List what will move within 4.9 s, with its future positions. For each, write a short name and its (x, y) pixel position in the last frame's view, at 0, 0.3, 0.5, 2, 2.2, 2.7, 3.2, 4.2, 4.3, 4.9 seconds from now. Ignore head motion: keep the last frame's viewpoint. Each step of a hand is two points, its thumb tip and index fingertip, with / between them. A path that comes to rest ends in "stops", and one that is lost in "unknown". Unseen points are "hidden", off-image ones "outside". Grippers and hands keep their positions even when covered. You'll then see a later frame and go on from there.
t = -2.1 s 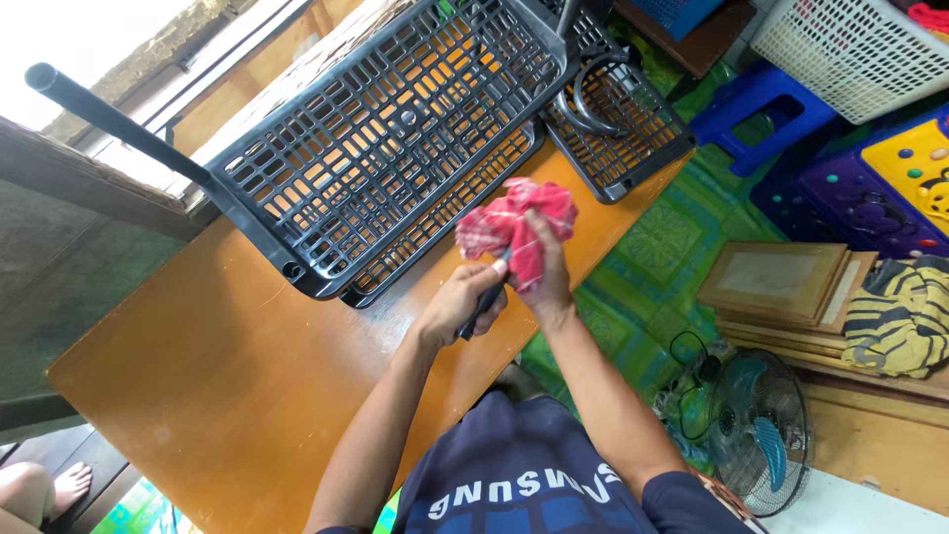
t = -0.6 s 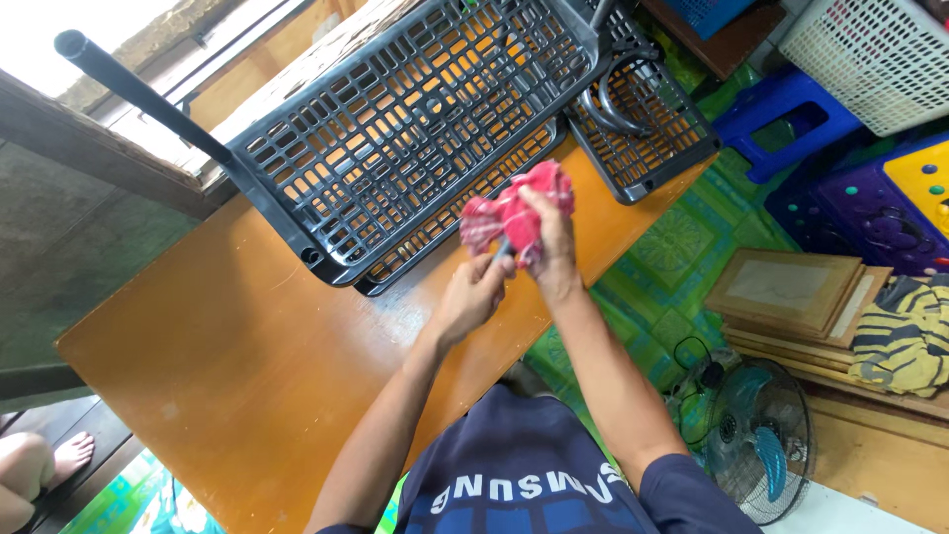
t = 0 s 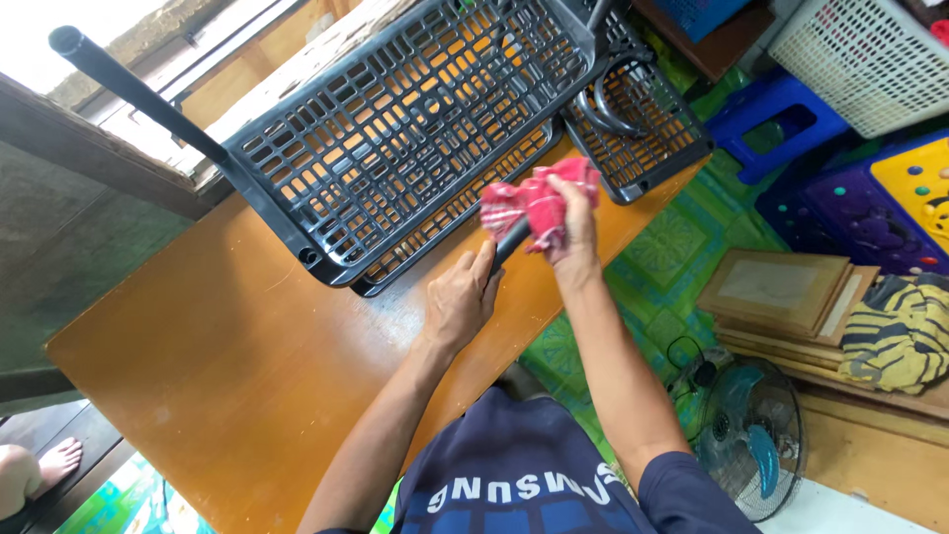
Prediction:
red checkered cloth: (538, 202) (589, 179) (559, 198) (464, 160) (546, 94) (550, 43) (448, 167) (538, 100) (559, 79) (497, 64)
black plastic tube: (512, 240) (508, 236) (506, 244) (374, 126) stops
left hand: (500, 277)/(491, 242) (487, 277)/(477, 246) (492, 278)/(483, 246) (373, 178)/(348, 151) (373, 181)/(351, 152) (372, 185)/(350, 157) (369, 182)/(345, 156) (368, 185)/(346, 157) stops
right hand: (558, 176)/(546, 173) (593, 164)/(579, 155) (570, 168)/(560, 159) (433, 197)/(449, 156) (533, 111)/(551, 88) (514, 63)/(556, 22) (452, 199)/(448, 160) (527, 108)/(542, 93) (542, 88)/(564, 66) (491, 93)/(480, 60)

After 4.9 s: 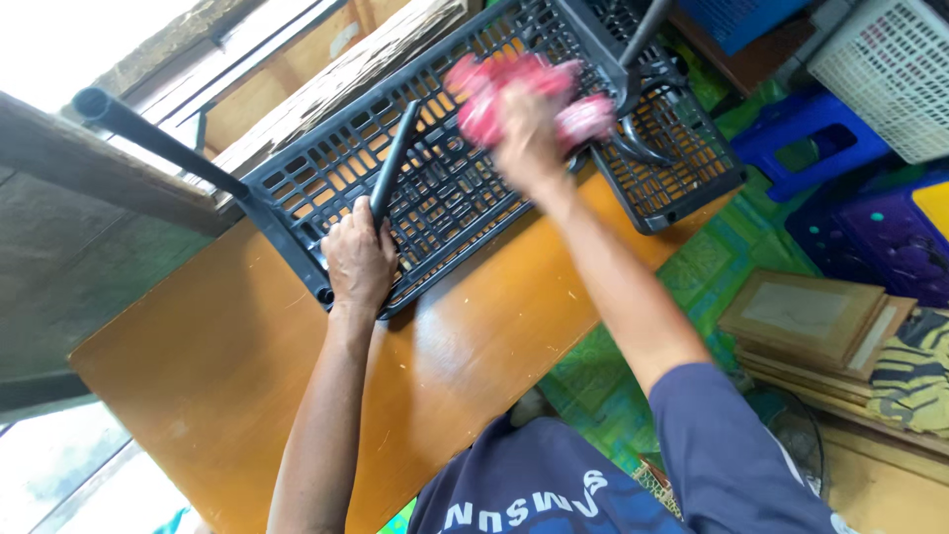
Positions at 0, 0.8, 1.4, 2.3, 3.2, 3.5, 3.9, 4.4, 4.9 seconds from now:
red checkered cloth: (516, 96) (546, 59) (490, 61) (360, 257) (489, 185) (396, 267) (485, 199) (390, 283) (495, 284)
black plastic tube: (391, 166) (388, 163) (363, 154) (290, 185) (304, 180) (311, 184) (313, 185) (307, 181) (292, 209)
left hand: (385, 224)/(364, 199) (386, 223)/(363, 200) (377, 211)/(357, 209) (313, 235)/(288, 225) (317, 244)/(286, 221) (322, 245)/(289, 222) (321, 245)/(291, 222) (316, 242)/(287, 220) (302, 269)/(279, 246)
right hand: (509, 125)/(499, 92) (504, 68)/(528, 41) (455, 91)/(468, 49) (395, 288)/(364, 266) (495, 197)/(508, 168) (409, 287)/(411, 252) (477, 209)/(499, 175) (397, 317)/(401, 261) (487, 278)/(516, 241)

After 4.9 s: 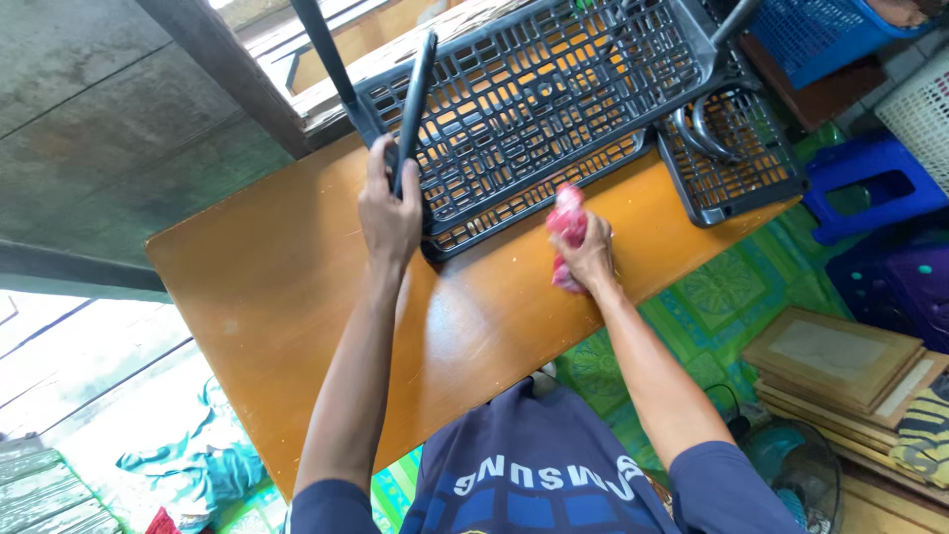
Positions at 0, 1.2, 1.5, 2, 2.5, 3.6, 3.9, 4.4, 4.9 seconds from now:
red checkered cloth: (566, 231) (524, 275) stops
black plastic tube: (414, 111) (428, 149) (424, 152) (414, 164) (415, 168) (421, 173) (417, 175) (424, 171) (401, 170)
left hand: (409, 169)/(392, 145) (419, 216)/(403, 182) (422, 215)/(414, 189) (421, 218)/(419, 194) (421, 224)/(418, 193) (427, 230)/(425, 203) (428, 230)/(430, 211) (433, 225)/(430, 196) (454, 166)/(448, 170)
right hand: (549, 235)/(584, 204) (412, 176)/(422, 156) (411, 179)/(415, 157) (403, 191)/(406, 166) (404, 189)/(411, 169) (367, 129)/(384, 160) (362, 185)/(390, 188) (371, 152)/(392, 185) (346, 145)/(381, 152)

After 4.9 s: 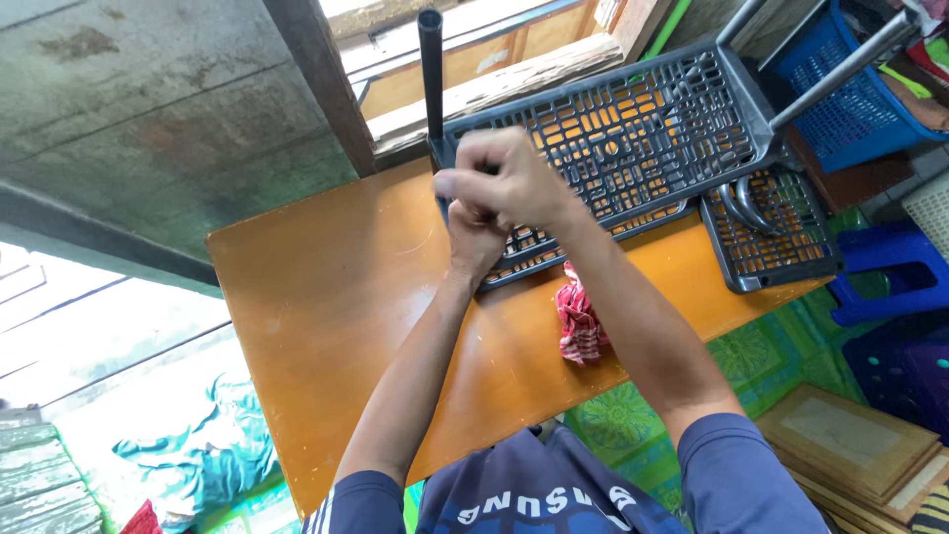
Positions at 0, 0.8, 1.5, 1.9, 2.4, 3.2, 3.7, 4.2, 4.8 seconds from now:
black plastic tube: (477, 200) (480, 198) (481, 204) (482, 207) (483, 197) (486, 208) (476, 203) (488, 197) (504, 190)
left hand: (518, 202)/(512, 205) (505, 209)/(489, 225) (511, 221)/(502, 184) (498, 213)/(497, 203) (507, 210)/(487, 180) (508, 220)/(501, 195) (499, 218)/(493, 200) (501, 214)/(493, 186) (482, 257)/(471, 259)
right hand: (446, 173)/(473, 183) (458, 161)/(480, 192) (456, 156)/(477, 204) (453, 153)/(460, 177) (437, 189)/(466, 202) (463, 149)/(454, 160) (442, 169)/(436, 168) (459, 144)/(444, 161) (701, 225)/(687, 224)

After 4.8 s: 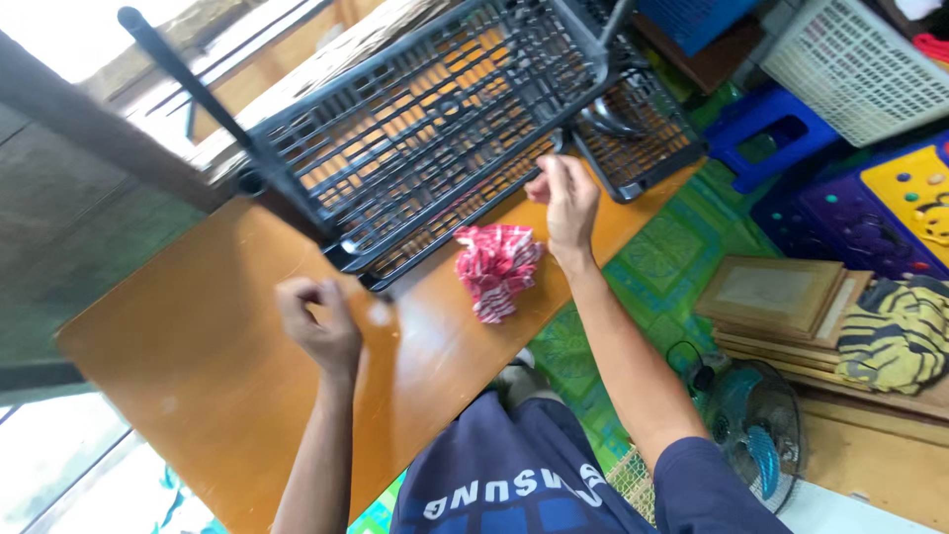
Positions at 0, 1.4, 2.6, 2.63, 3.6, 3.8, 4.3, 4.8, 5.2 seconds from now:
black curved handles: (601, 116) (601, 116) (601, 112) (601, 111) (504, 199) (504, 200) (501, 207) (514, 207) (471, 227)
left hand: (337, 277)/(325, 284) (407, 237)/(398, 215) (393, 239)/(384, 220) (393, 239)/(385, 220) (385, 248)/(384, 225) (378, 252)/(381, 227) (383, 245)/(371, 224) (413, 256)/(406, 242) (478, 264)/(460, 262)
right hand: (553, 164)/(541, 167) (483, 198)/(487, 193) (610, 168)/(617, 158) (609, 167)/(616, 159) (505, 253)/(509, 249) (511, 266)/(511, 254) (508, 277)/(511, 263) (503, 265)/(513, 263) (472, 289)/(474, 277)

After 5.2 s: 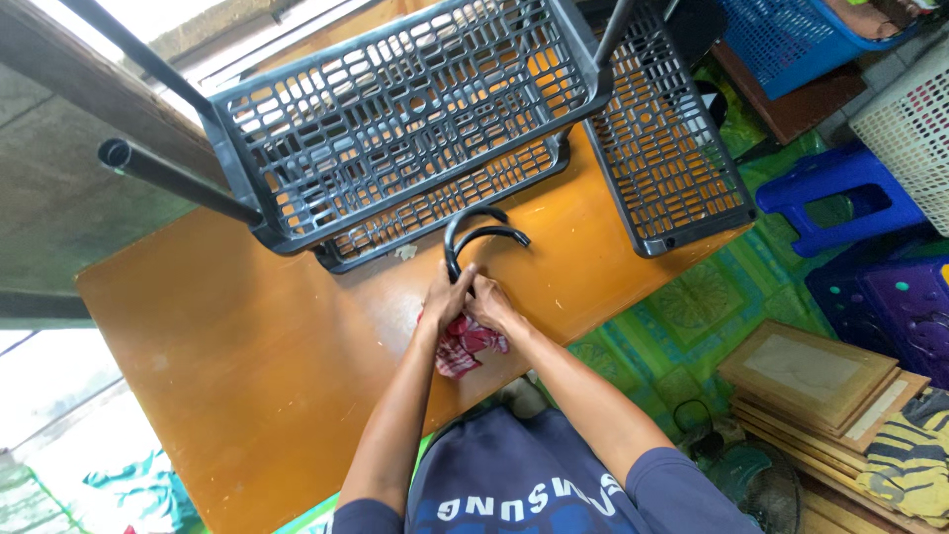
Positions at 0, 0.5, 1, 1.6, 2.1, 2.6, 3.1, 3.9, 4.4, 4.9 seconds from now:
black curved handles: (472, 228) (446, 221) (401, 255) (390, 260) (392, 262) (392, 262) (392, 262) (392, 262) (392, 262) hidden
black slotted shelf tray: (663, 133) (663, 133) (663, 133) (651, 133) (631, 192) (636, 198) (672, 201) (636, 207) (618, 210) (614, 197)
left hand: (470, 267)/(454, 261) (430, 249)/(427, 230) (378, 287)/(373, 270) (381, 305)/(357, 280) (503, 270)/(495, 255) (544, 260)/(541, 258) (544, 257)/(542, 246) (494, 281)/(496, 253) (482, 275)/(484, 248) (428, 258)/(394, 194)
right hand: (460, 291)/(466, 279) (466, 309)/(468, 282) (547, 271)/(562, 253) (622, 246)/(628, 236) (523, 284)/(543, 273) (606, 266)/(615, 255) (663, 265)/(648, 270) (602, 263)/(575, 240) (593, 263)/(564, 239) (630, 256)/(586, 246)

